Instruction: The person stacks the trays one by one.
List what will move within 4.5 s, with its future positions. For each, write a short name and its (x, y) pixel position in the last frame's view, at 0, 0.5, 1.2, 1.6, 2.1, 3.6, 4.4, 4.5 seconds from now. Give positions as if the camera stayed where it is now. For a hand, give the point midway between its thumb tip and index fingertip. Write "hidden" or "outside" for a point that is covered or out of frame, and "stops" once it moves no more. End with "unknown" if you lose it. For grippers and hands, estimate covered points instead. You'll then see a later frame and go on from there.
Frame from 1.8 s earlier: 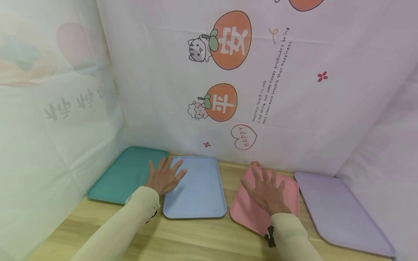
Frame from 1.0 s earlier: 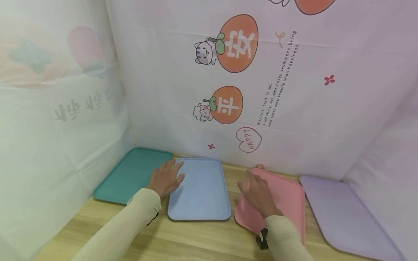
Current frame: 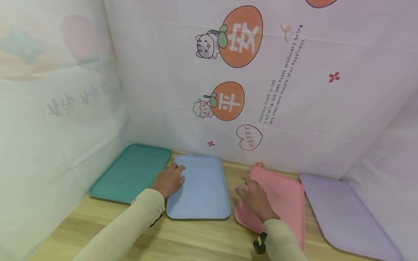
pink tray: (272, 203) (272, 203) (272, 203) (272, 203) (272, 203) (270, 204) (272, 212) (272, 212)
left hand: (188, 173) (206, 176) (230, 182) (240, 188) (245, 193) (241, 206) (247, 224) (246, 224)
right hand: (244, 182) (254, 187) (275, 195) (289, 199) (301, 202) (304, 204) stops

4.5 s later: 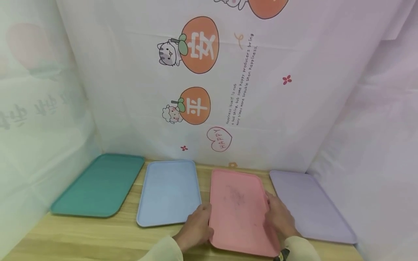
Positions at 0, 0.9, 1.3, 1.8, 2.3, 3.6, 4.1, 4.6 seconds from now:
pink tray: (240, 209) (238, 215) (238, 216) (238, 216) (238, 216) (230, 212) stops
left hand: (215, 223) (211, 225) (211, 236) (214, 221) (214, 219) (204, 201) (190, 196) (178, 189)
right hand: (271, 200) (269, 206) (269, 207) (270, 209) (270, 213) (248, 207) (228, 206) (210, 207)

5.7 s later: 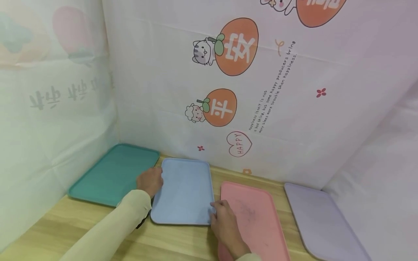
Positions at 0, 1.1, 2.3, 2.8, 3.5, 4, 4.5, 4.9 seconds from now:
light blue tray: (184, 190) (184, 190) (192, 193) (199, 204) (208, 209) (224, 211) (243, 216) (251, 221)
left hand: (164, 177) (162, 182) (170, 183) (175, 187) (187, 190) (203, 195) (221, 202) (230, 207)
right hand: (214, 209) (216, 207) (228, 202) (234, 202) (243, 206) (260, 209) (277, 216) (285, 220)

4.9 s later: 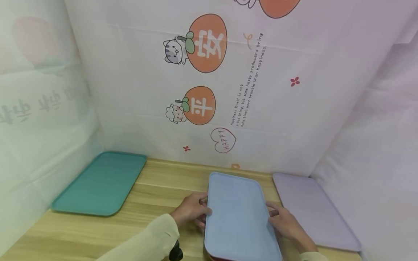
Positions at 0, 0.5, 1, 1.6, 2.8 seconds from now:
left hand: (216, 203) (216, 204) (216, 208) (216, 213) (216, 209)
right hand: (272, 211) (275, 212) (275, 213) (274, 213) (298, 214)

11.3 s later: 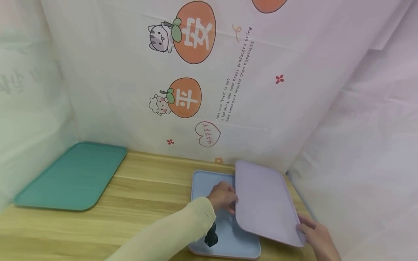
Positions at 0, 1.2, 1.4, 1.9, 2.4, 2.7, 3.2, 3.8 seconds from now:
lavender tray: (266, 202) (237, 210) (232, 210) (225, 211) (222, 210) stops
left hand: (241, 200) (209, 208) (205, 206) (199, 206) (199, 209) (198, 213) (194, 217) (194, 217)
right hand: (302, 220) (271, 213) (268, 212) (259, 210) stops

